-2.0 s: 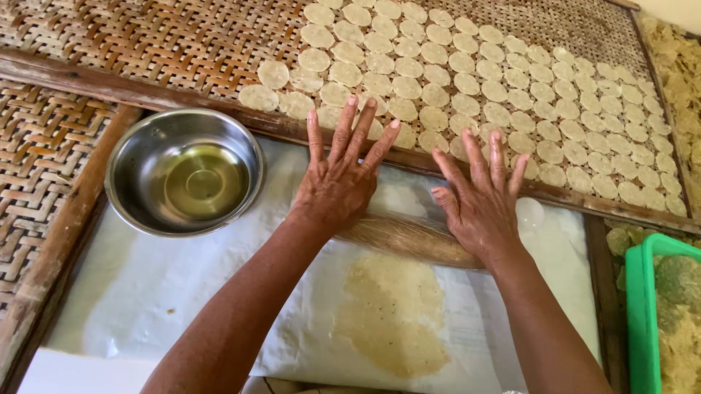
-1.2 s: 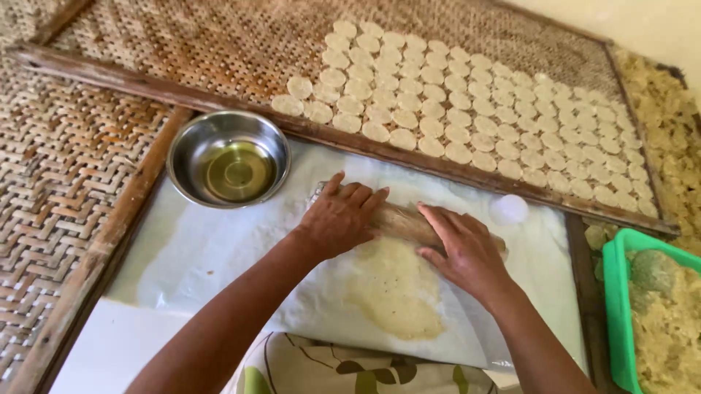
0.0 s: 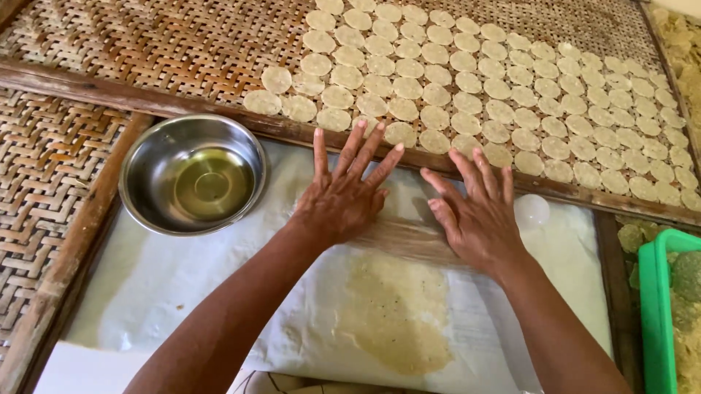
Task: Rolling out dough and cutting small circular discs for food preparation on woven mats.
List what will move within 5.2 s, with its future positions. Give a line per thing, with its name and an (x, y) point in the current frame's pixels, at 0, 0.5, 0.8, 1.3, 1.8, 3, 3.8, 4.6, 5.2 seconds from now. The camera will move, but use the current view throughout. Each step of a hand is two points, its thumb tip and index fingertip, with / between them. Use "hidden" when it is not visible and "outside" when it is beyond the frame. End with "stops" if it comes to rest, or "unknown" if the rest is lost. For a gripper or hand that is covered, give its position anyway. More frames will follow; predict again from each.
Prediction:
wooden rolling pin: (407, 240) (408, 263) (405, 296) (400, 364) (396, 330) (381, 372) (417, 363) (422, 351) (408, 296)
left hand: (385, 192)/(399, 145) (381, 236)/(381, 186) (374, 292)/(366, 239) outside/(359, 329) (364, 302)/(361, 250) (332, 379)/(349, 317) (394, 354)/(395, 283) (377, 378)/(395, 309) (386, 279)/(378, 220)
right hand: (436, 202)/(427, 172) (428, 248)/(424, 209) (430, 295)/(421, 253) outside/(422, 342) (437, 313)/(425, 278) outside/(419, 346) (451, 379)/(465, 341) outside/(466, 339) (448, 268)/(449, 245)

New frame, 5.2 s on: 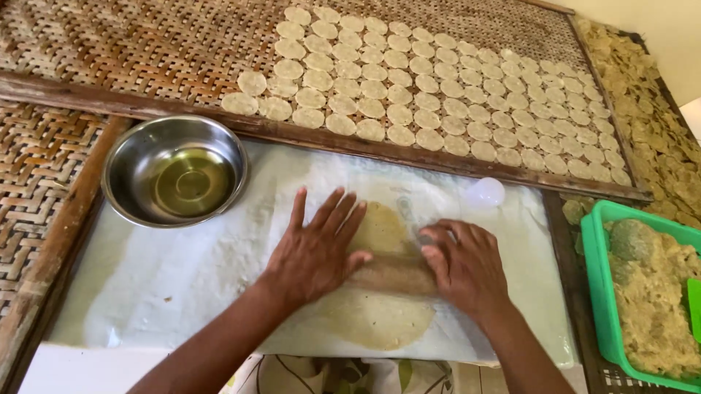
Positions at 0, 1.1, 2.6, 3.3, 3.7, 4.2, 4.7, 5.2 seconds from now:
wooden rolling pin: (392, 275) (388, 292) (389, 239) (386, 303) (390, 275) (384, 201) (388, 200) (385, 235)
left hand: (371, 258)/(361, 206) (338, 309)/(354, 261) (366, 231)/(354, 194) (356, 369)/(357, 305) (328, 280)/(353, 240) (363, 172)/(363, 133) (366, 174)/(369, 132) (336, 250)/(354, 205)
right hand: (427, 247)/(426, 228) (422, 314)/(418, 272) (418, 210)/(405, 193) (420, 329)/(434, 278) (424, 301)/(421, 258) (422, 179)/(414, 150) (428, 180)/(418, 142) (419, 264)/(410, 217)

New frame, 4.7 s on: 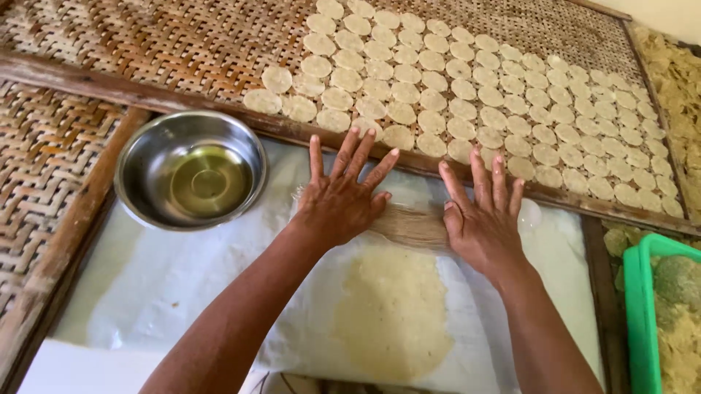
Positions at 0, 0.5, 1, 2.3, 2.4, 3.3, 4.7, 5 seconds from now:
wooden rolling pin: (407, 225) (399, 284) (365, 390) (385, 339) (382, 311) (396, 311) (405, 239) (410, 293)
left hand: (386, 197)/(393, 153) (349, 272)/(371, 229) (344, 390)/(340, 314) (356, 329)/(341, 267) (364, 303)/(342, 241) (351, 300)/(346, 242) (373, 214)/(373, 165) (365, 300)/(362, 242)
right hand: (452, 207)/(443, 166) (436, 295)/(430, 245) (407, 389)/(412, 327) (409, 347)/(422, 295) (416, 314)/(423, 260) (411, 321)/(427, 261) (434, 220)/(438, 180) (441, 295)/(436, 248)

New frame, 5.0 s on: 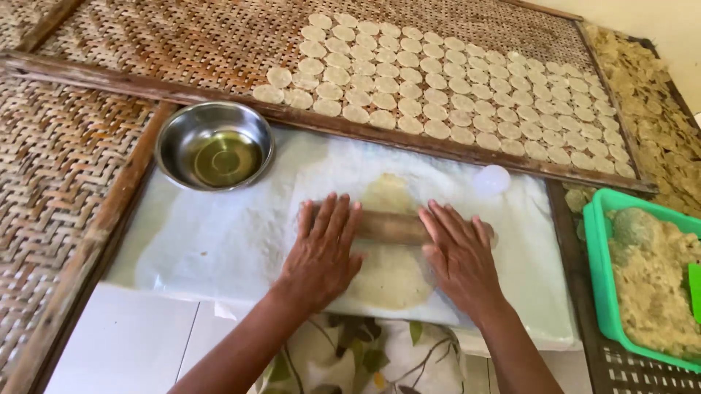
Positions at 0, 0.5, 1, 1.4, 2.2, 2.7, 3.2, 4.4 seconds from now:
wooden rolling pin: (394, 228) (390, 249) (394, 297) (392, 321) (544, 270) (524, 245) (503, 219) (503, 219)
small white plastic cutter cup: (492, 180) (492, 180) (492, 180) (492, 180) (492, 180) (470, 165) (431, 176) (349, 179)
left hand: (362, 256)/(357, 205) (371, 210)/(359, 175) (371, 272)/(365, 228) (359, 298)/(363, 249) (458, 388)/(491, 379) (506, 335)/(543, 305) (491, 299)/(525, 277) (471, 289)/(505, 261)
right hand: (425, 246)/(419, 209) (427, 209)/(419, 183) (436, 275)/(437, 237) (429, 306)/(436, 263) (539, 311)/(573, 281) (487, 185)/(493, 153) (447, 196)/(450, 166) (381, 199)/(368, 173)

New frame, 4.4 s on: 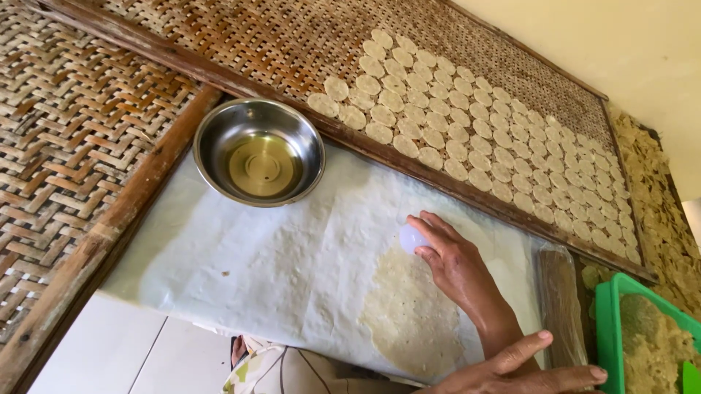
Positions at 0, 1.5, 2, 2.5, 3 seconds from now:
small white plastic cutter cup: (414, 238) (447, 242) (418, 238) stops
left hand: outside/(588, 381) outside outside outside outside
right hand: (419, 252)/(410, 220) (446, 257)/(448, 220) (422, 252)/(412, 217) (420, 250)/(410, 218) (423, 252)/(418, 219)

